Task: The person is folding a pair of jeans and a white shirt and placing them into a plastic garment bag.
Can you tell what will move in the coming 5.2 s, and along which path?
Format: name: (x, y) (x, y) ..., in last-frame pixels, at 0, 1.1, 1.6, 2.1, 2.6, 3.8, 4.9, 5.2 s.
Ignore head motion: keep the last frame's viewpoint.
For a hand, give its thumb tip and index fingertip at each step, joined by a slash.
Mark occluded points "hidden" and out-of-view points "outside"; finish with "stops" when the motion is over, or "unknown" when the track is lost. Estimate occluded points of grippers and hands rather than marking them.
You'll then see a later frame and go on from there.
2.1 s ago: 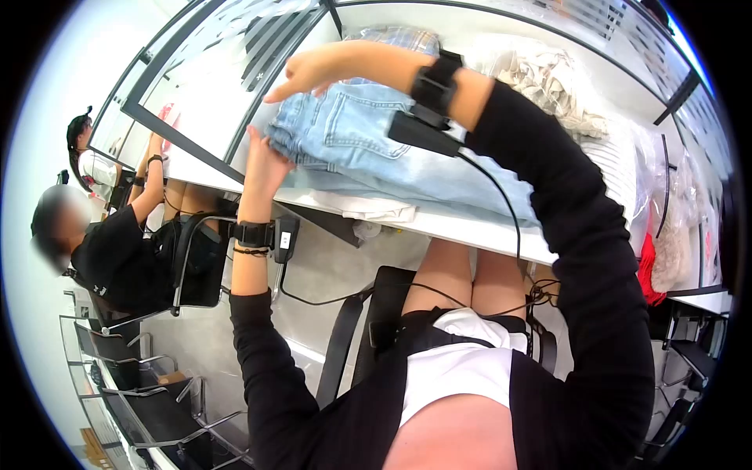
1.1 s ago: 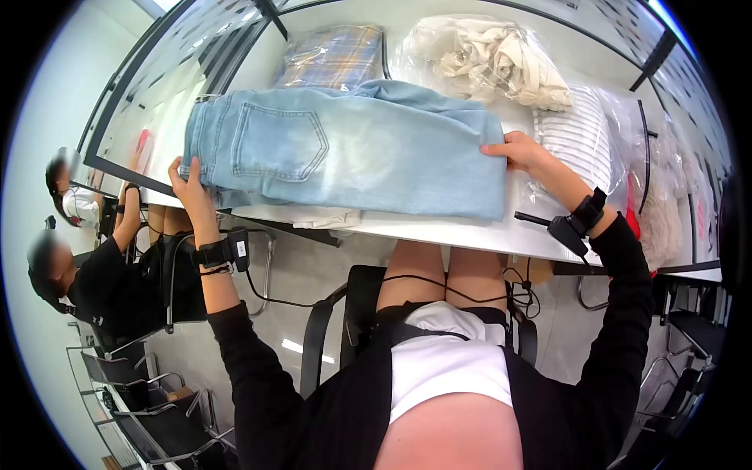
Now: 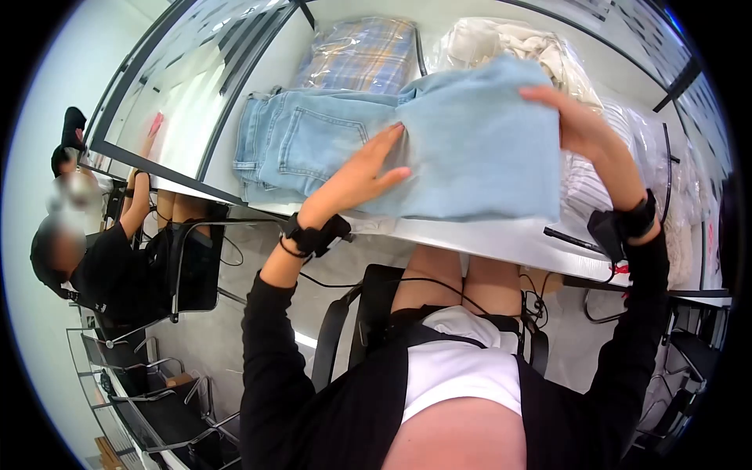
light blue jeans: (414, 147) (305, 141) (303, 143) (273, 147) (368, 146) (372, 141) (379, 143) (396, 122)
left hand: (406, 174)/(398, 126) (274, 191)/(261, 200) (281, 179)/(253, 186) (249, 194)/(215, 195) (323, 137)/(303, 130) (314, 133)/(306, 118) (304, 203)/(303, 203) (297, 208)/(289, 199)
right hand: (516, 88)/(505, 95) (322, 102)/(343, 90) (304, 105)/(318, 94) (259, 97)/(269, 82) (396, 126)/(409, 130) (407, 129)/(430, 123) (447, 196)/(458, 193) (474, 207)/(482, 203)

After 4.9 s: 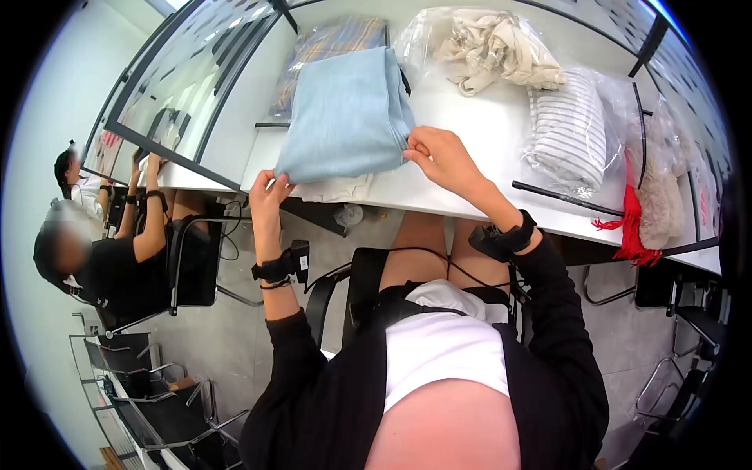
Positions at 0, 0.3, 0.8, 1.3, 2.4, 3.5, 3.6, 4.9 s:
clear garment bag with black zipper: hidden hidden (625, 102) (625, 102) (625, 102) (616, 121) (616, 108) (503, 134)
plastic bag of cream clothing: (482, 49) (482, 49) (482, 49) (484, 44) outside (387, 28) stops
left hand: (285, 176)/(284, 177) (278, 178)/(272, 171) (380, 150)/(372, 116) (474, 79)/(491, 39) outside (638, 112)/(641, 108) (640, 87)/(641, 86) (432, 90)/(425, 84)
right hand: (407, 154)/(417, 150) (433, 161)/(441, 157) (573, 65)/(566, 70) (570, 70)/(563, 73) (571, 72)/(563, 75) (568, 83)/(577, 70) (576, 76)/(574, 70) (595, 132)/(591, 133)

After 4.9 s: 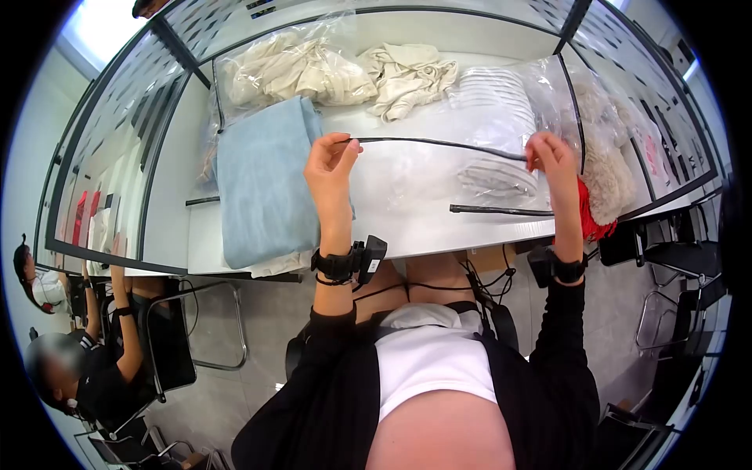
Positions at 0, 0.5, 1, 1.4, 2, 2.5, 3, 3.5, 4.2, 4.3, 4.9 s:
clear garment bag with black zipper: (435, 170) (420, 159) (449, 155) (448, 133) (447, 133) (461, 143) (450, 163) (444, 154) (405, 98) (400, 54) (419, 95)
left hand: (353, 143)/(345, 136) (344, 146)/(341, 142) (377, 161)/(371, 155) (389, 171)/(388, 166) (391, 178)/(389, 172) (392, 187)/(387, 181) (392, 203)/(389, 195) (395, 188)/(399, 177) (339, 107)/(338, 72) (332, 74)/(308, 34) (434, 175)/(414, 157)
right hand: (531, 141)/(526, 142) (477, 178)/(464, 173) (394, 157)/(391, 148) (401, 162)/(396, 153) (398, 175)/(396, 159) (408, 163)/(412, 156) (472, 115)/(477, 112) (443, 144)/(454, 134) (450, 103)/(446, 91) (484, 56)/(474, 42) (442, 127)/(438, 121)

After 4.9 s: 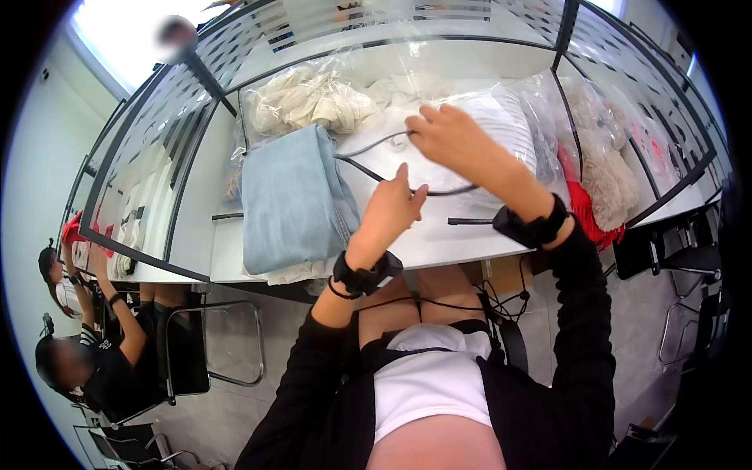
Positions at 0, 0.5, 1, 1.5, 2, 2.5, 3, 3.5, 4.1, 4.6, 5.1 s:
light blue jeans: (294, 200) (294, 200) (294, 200) (294, 200) (294, 200) (294, 200) (296, 200) (295, 200) (290, 194) (268, 182) (263, 151)
clear garment bag with black zipper: (411, 117) (423, 128) (430, 123) (431, 116) (423, 112) (410, 128) (393, 148) (404, 150) (410, 134) (418, 138) (410, 155)
left hand: (428, 188)/(411, 174) (428, 162)/(428, 138) (437, 142)/(435, 111) (443, 128)/(436, 92) (445, 135)/(454, 111) (287, 257)/(287, 252) (282, 267)/(287, 261) (270, 245)/(277, 238) (267, 223)/(269, 219) (226, 211)/(234, 202) (215, 160)/(229, 148)
right hand: (432, 144)/(428, 139) (414, 185)/(409, 176) (412, 159)/(399, 145) (458, 140)/(444, 112) (454, 134)/(450, 118) (431, 139)/(430, 120) (391, 213)/(396, 155) (419, 191)/(415, 152) (419, 191)/(412, 154) (407, 213)/(408, 168) (337, 207)/(358, 133)

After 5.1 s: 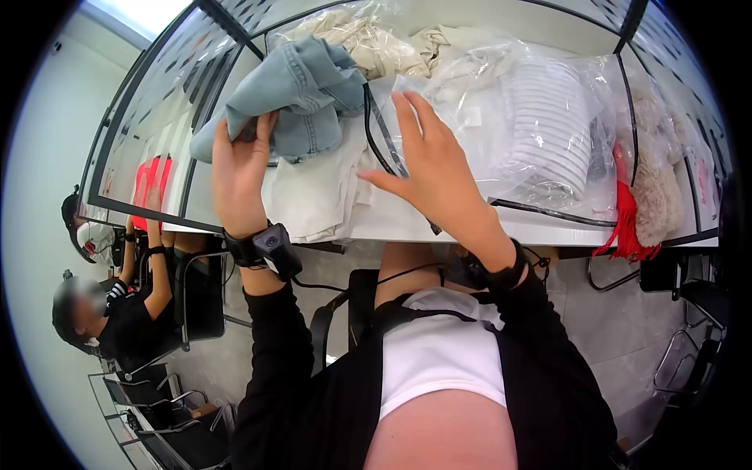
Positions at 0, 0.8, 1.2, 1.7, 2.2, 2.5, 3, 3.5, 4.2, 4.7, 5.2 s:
light blue jeans: (288, 100) (231, 133) (315, 167) (317, 177) (306, 177) (303, 169) (263, 193) (306, 206) (309, 228) (319, 217) (374, 208)
clear garment bag with black zipper: (476, 117) (476, 117) (476, 117) (476, 117) (476, 117) (476, 117) (476, 117) (476, 117) (476, 117) (450, 121) (462, 102)
left hand: (229, 115)/(247, 100) (136, 94)/(158, 64) (357, 214)/(336, 161) (292, 236)/(272, 221) (283, 238)/(288, 234) (293, 236)/(280, 233) (256, 274)/(286, 235) (286, 249)/(299, 226) (292, 269)/(302, 245) (290, 243)/(311, 232) (347, 215)/(363, 198)
right hand: (366, 176)/(399, 92) (251, 56)/(266, 17) (356, 116)/(359, 115) (344, 110)/(352, 106) (317, 137)/(337, 97) (320, 132)/(323, 103) (310, 121)/(301, 110) (366, 198)/(326, 170) (390, 198)/(383, 172) (430, 160)/(424, 147) (473, 146)/(454, 112)

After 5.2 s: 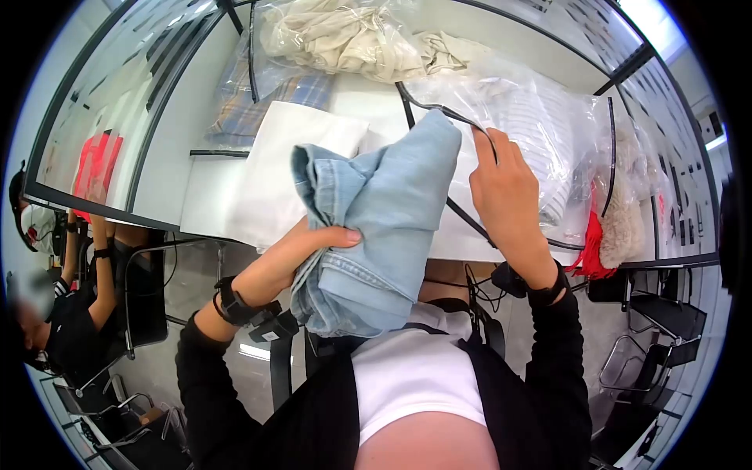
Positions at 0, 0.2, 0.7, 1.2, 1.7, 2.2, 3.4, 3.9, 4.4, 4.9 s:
light blue jeans: (374, 223) (380, 221) (377, 212) (376, 198) (361, 171) (335, 177) (353, 193) (363, 190) stops
clear garment bag with black zipper: (499, 129) (507, 128) (498, 144) (506, 141) (492, 99) (425, 66) (485, 99) (463, 96) (480, 126) (490, 119)
left hand: (359, 235)/(361, 210) (376, 227)/(373, 206) (382, 199)/(386, 195) (336, 171)/(346, 175) (296, 179)/(303, 176) (276, 239)/(268, 245) (425, 149)/(428, 129) (416, 137)/(424, 116) (435, 141)/(443, 123) (461, 163)/(453, 144)
right hand: (487, 170)/(478, 133) (487, 172)/(474, 129) (443, 209)/(423, 174) (469, 198)/(458, 164) (476, 158)/(466, 126) (432, 131)/(411, 110) (453, 167)/(460, 140) (434, 160)/(445, 173) (425, 201)/(426, 201) (440, 197)/(441, 201)

